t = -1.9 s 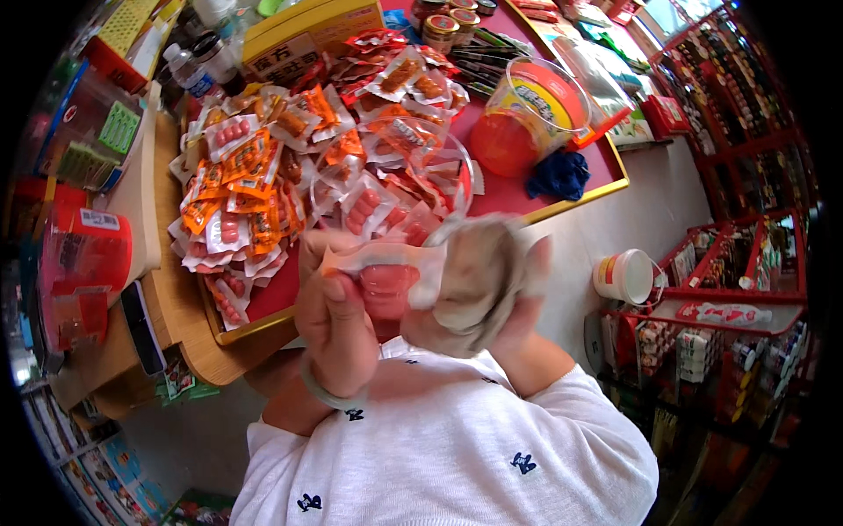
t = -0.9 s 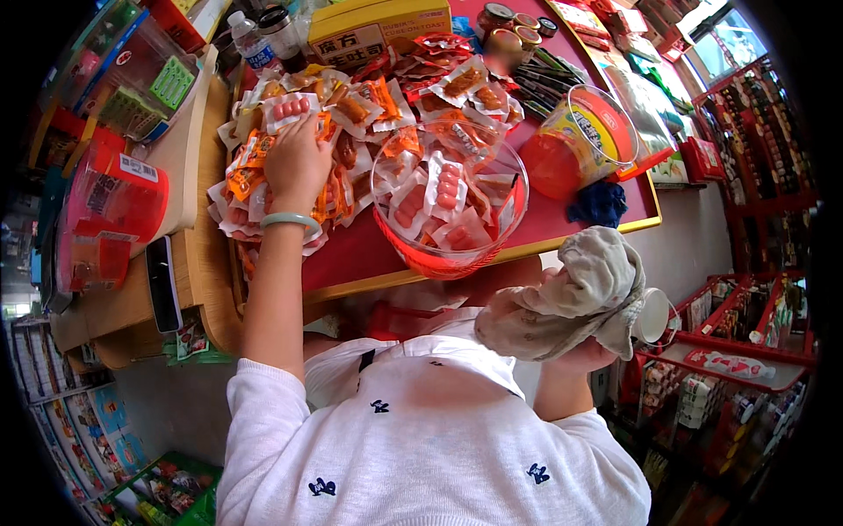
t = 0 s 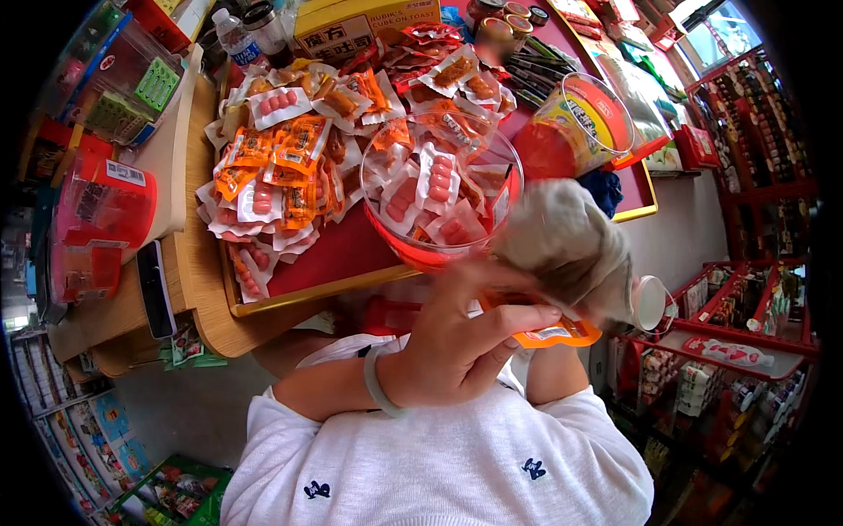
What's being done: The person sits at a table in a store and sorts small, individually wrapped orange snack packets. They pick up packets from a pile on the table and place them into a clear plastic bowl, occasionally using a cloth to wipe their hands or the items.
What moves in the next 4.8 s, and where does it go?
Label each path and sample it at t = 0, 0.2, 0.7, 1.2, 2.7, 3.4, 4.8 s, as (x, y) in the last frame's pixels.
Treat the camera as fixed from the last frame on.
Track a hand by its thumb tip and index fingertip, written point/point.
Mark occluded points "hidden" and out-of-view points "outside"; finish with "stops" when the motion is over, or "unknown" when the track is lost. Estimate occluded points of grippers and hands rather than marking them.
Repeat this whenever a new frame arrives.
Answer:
grey wiping cloth: (566, 250) (522, 274) (522, 319) (579, 291) (539, 247) (557, 297) (544, 274)
orange snack packet: (547, 327) (543, 322) (467, 158) hidden hidden hidden hidden
orange snack packet: (302, 142) (302, 142) (302, 142) (303, 133) (532, 304) (444, 130) hidden
left hand: (501, 318)/(541, 308) (537, 295)/(543, 275) (472, 156)/(461, 144) (320, 123)/(299, 103) (536, 315)/(560, 291) (457, 128)/(412, 90) (506, 317)/(529, 297)
right hand: (607, 295)/(557, 229) (542, 337)/(508, 265) (556, 350)/(521, 300) (646, 309)/(608, 260) (583, 335)/(538, 251) (614, 299)/(576, 260) (584, 292)/(515, 248)

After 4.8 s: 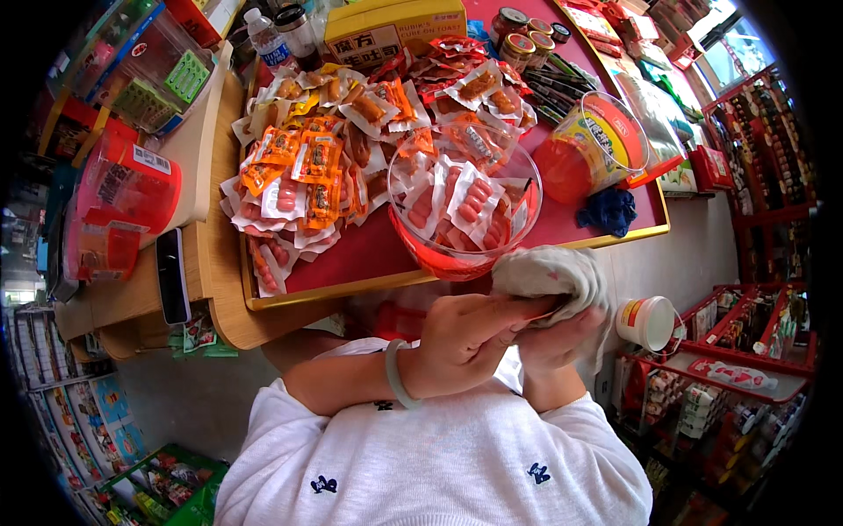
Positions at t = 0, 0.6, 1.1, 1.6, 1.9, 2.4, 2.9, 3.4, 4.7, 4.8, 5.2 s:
grey wiping cloth: (556, 283) (522, 327) (563, 300) (558, 294) (509, 288) (510, 277) (487, 275) (528, 303) (541, 293) (532, 276) (533, 262)
orange snack packet: (547, 313) (526, 268) (436, 226) (436, 226) (436, 226) (436, 226) (436, 226) hidden hidden hidden hidden
pink sausage packet: hidden hidden hidden (309, 138) (353, 180) (486, 311) (476, 310) (446, 210) (450, 178) stops
orange-backed sausage packet: hidden hidden hidden hidden hidden hidden hidden hidden (350, 141) (427, 247) (518, 306)
left hand: (518, 321)/(541, 304) (505, 250)/(516, 233) (338, 160)/(341, 130) (308, 167)/(311, 181) (460, 307)/(452, 302) (473, 314)/(474, 301) (481, 306)/(470, 249) (426, 196)/(448, 156) (346, 182)/(338, 152) (449, 261)/(457, 224) (501, 323)/(523, 290)
right hand: (593, 299)/(530, 257) (475, 334)/(476, 282) (623, 349)/(593, 271) (617, 351)/(585, 272) (466, 350)/(488, 266) (501, 305)/(490, 269) (466, 356)/(468, 249) (503, 313)/(502, 294) (560, 318)/(523, 260) (526, 316)/(498, 255) (578, 246)/(534, 229)

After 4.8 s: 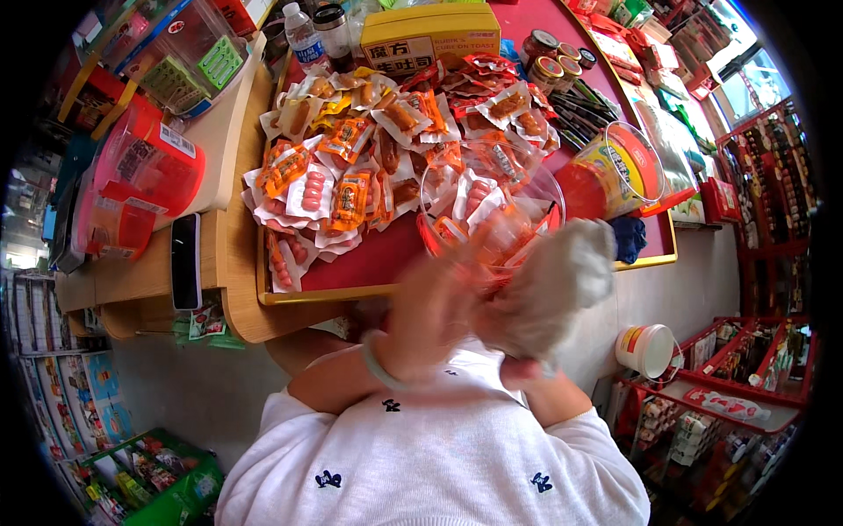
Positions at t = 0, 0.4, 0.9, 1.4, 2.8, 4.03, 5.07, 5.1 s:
grey wiping cloth: (553, 292) (553, 279) (519, 281) (550, 324) (566, 298) (570, 312) (501, 286) (499, 274)
orange-backed sausage packet: (461, 256) (539, 319) (513, 328) (521, 246) (456, 220) stops
orange snack packet: (285, 171) (285, 171) (285, 171) (285, 171) (517, 292) (484, 213) hidden hidden
left hand: (478, 272)/(487, 238) (521, 334)/(542, 305) (518, 314)/(515, 307) (491, 208)/(485, 205) (509, 312)/(527, 289) (473, 206)/(486, 184) (454, 276)/(438, 259) (473, 294)/(460, 268)
right hand: (546, 328)/(522, 270) (596, 268)/(556, 249) (562, 351)/(485, 304) (573, 351)/(531, 314) (530, 360)/(512, 262) (607, 315)/(589, 287) (475, 366)/(458, 275) (466, 368)/(455, 275)

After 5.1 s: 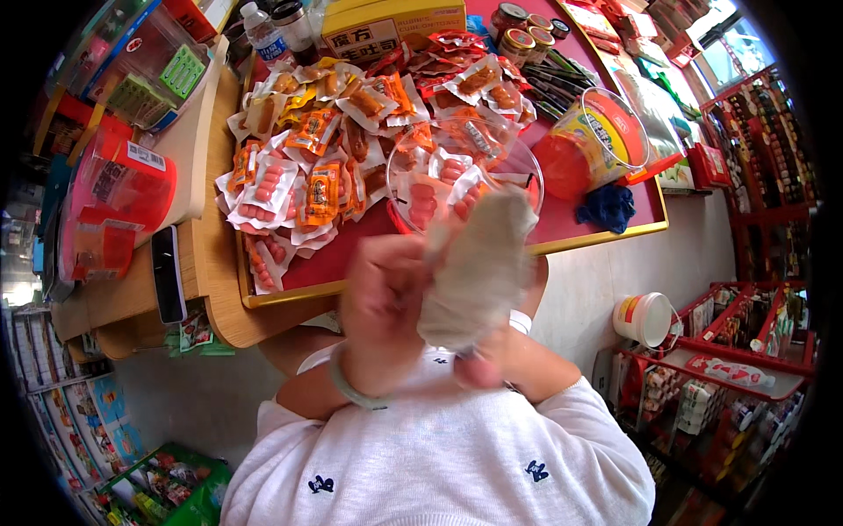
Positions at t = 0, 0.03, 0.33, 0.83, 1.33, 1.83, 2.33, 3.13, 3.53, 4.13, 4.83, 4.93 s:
grey wiping cloth: (477, 270) (474, 257) (502, 273) (495, 304) (576, 227) (578, 237) (556, 251) (527, 240) (525, 245) (569, 220) (337, 265) (319, 274)
clear plastic tub with red base: (464, 191) (464, 191) (464, 191) (464, 191) (464, 191) (481, 223) (460, 235) (442, 230) (446, 240) (486, 209) stops
orange-backed sausage packet: (439, 243) (444, 252) (484, 321) (496, 260) (505, 204) hidden hidden hidden hidden hidden hidden hidden
orange-backed sausage packet: (323, 192) (323, 192) (323, 192) (323, 192) (323, 192) (323, 192) (323, 192) (323, 192) (323, 192) (329, 187) (336, 249) (337, 259)
left hand: (425, 263)/(408, 246) (446, 281)/(432, 254) (485, 321)/(493, 309) (464, 236)/(470, 218) (467, 170)/(441, 130) (411, 258)/(401, 170) (391, 275)/(382, 179) (436, 261)/(464, 211) (449, 257)/(471, 231) (337, 208)/(319, 171) (338, 290)/(337, 252) (330, 300)/(332, 258)
right hand: (455, 358)/(431, 261) (445, 360)/(428, 261) (501, 318)/(498, 266) (487, 326)/(491, 237) (567, 218)/(571, 194) (550, 265)/(558, 205) (531, 275)/(535, 222) (512, 267)/(521, 214) (508, 269)/(520, 223) (570, 225)/(572, 204) (333, 354)/(318, 277) (316, 346)/(303, 271)

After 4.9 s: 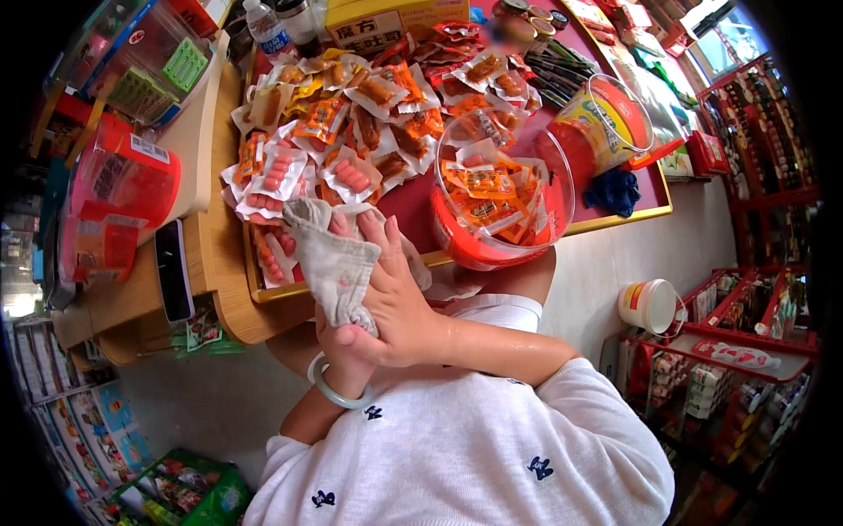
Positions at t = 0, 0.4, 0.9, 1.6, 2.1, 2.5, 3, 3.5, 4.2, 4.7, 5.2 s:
grey wiping cloth: (336, 260) (358, 256) (385, 274) (445, 321) (422, 273) (419, 264) (373, 275) (395, 272) (441, 273) (359, 264) (353, 271)
orange-backed sausage packet: (350, 248) (360, 290) (339, 267) (524, 165) hidden hidden hidden hidden hidden hidden hidden
pink sausage packet: (350, 175) (350, 175) (350, 175) (365, 146) (498, 166) stops
pink sausage packet: hidden hidden hidden hidden (354, 186) (348, 199) (358, 243) (396, 270) (515, 197) stops
left hand: (347, 289)/(346, 245) (345, 314)/(367, 287) (316, 278)/(288, 238) (377, 154)/(358, 139) (360, 186)/(339, 153) (334, 188)/(323, 193) (368, 308)/(356, 266) (354, 256)/(357, 230) (399, 217)/(394, 215) (279, 260)/(291, 228) (284, 263)/(327, 231)
right hand: (336, 337)/(319, 258) (345, 235)/(354, 259) (335, 307)/(327, 260) (452, 345)/(438, 312) (486, 268)/(420, 254) (480, 274)/(410, 252) (352, 313)/(355, 227) (421, 222)/(356, 230) (485, 233)/(422, 227) (451, 212)/(399, 221) (403, 256)/(368, 266)

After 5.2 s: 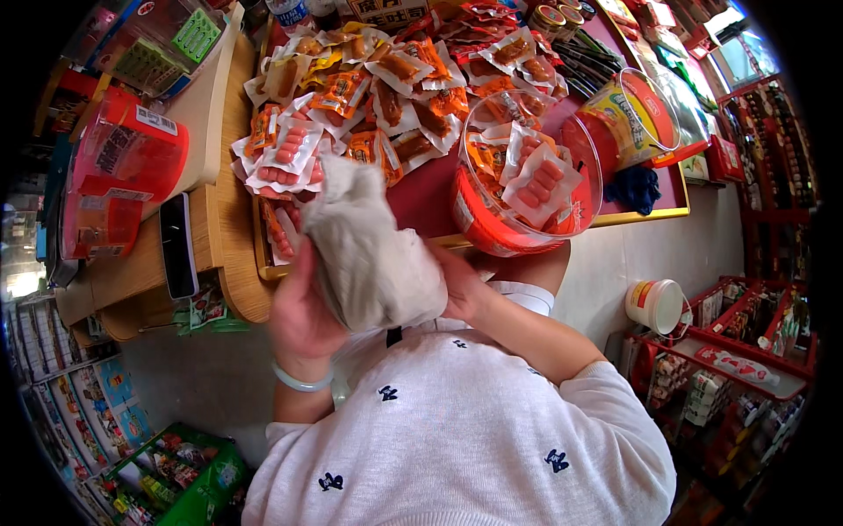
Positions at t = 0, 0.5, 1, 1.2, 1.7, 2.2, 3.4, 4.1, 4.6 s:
grey wiping cloth: (369, 250) (419, 266) (433, 255) (431, 252) (424, 237) (426, 257) (441, 280) (442, 270) (427, 250)
pink sausage packet: (291, 145) (291, 145) (301, 146) (315, 162) (395, 224) (330, 239) (519, 156) (531, 189) (531, 189)
left hand: (297, 239)/(345, 207) (321, 182)/(307, 194) (313, 166)/(283, 144) (334, 175)/(286, 140) (393, 273)/(392, 240) (306, 237)/(326, 222) (480, 149)/(472, 138) (325, 179)/(315, 141) (338, 216)/(336, 193)
right hand: (420, 237)/(383, 245) (428, 252)/(409, 244) (445, 248)/(420, 237) (425, 234)/(405, 222) (394, 231)/(395, 207) (391, 276)/(385, 234) (423, 271)/(422, 269) (434, 269)/(427, 244) (403, 239)/(410, 209)

